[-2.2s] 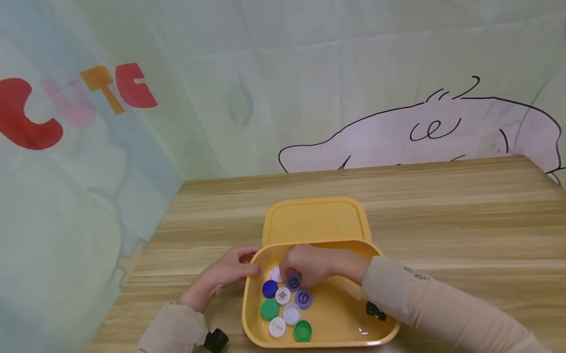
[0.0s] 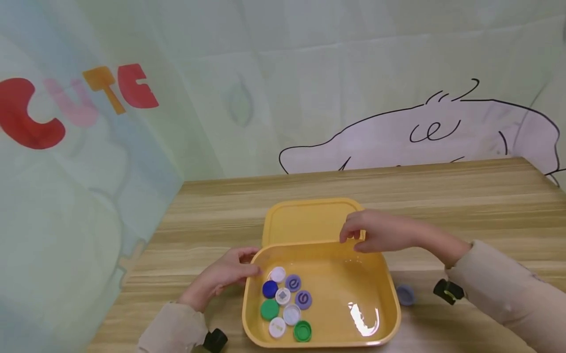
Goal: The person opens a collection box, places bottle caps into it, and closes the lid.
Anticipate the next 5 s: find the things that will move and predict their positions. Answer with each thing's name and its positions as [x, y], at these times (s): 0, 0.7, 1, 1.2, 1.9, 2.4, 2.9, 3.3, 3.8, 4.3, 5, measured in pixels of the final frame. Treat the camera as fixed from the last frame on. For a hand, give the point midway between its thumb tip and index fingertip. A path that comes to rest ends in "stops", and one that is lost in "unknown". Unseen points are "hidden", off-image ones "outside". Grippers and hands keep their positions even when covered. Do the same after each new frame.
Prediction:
plain light purple bottle cap: [405, 294] [405, 294] [405, 294] [405, 294] [405, 294] [404, 293] [402, 287] [400, 268] [396, 248] [384, 236] [353, 233]
right hand: [337, 246] [373, 252] [382, 261] [386, 266] [390, 287] [389, 295] [388, 288] [387, 269] [382, 249] [371, 239] [340, 236]

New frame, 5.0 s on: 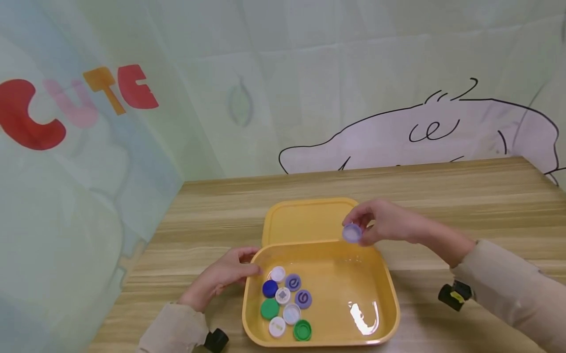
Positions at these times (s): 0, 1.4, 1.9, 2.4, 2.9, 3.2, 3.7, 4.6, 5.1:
plain light purple bottle cap: [352, 232] [307, 282] [317, 302] [315, 315] stops
left hand: [256, 260] [256, 261] [256, 261] [256, 260] [256, 260] [256, 260] [257, 260] [251, 227] [254, 226]
right hand: [340, 236] [299, 281] [310, 301] [308, 310] [307, 313] [305, 314] [302, 296] [345, 211] [353, 209]

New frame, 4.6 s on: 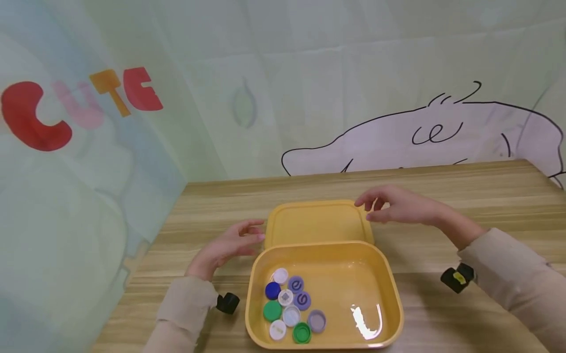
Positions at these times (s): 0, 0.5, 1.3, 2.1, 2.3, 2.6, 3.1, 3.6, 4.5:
yellow plastic box lid: [319, 227] [319, 227] [319, 225] [319, 218] [316, 210] [311, 194] [314, 212] [320, 252] [323, 286]
left hand: [255, 229] [257, 228] [263, 231] [256, 222] [252, 215] [246, 202] [243, 209] [253, 235] [252, 260]
right hand: [349, 213] [356, 211] [350, 214] [352, 204] [350, 194] [350, 176] [352, 187] [355, 222] [361, 248]

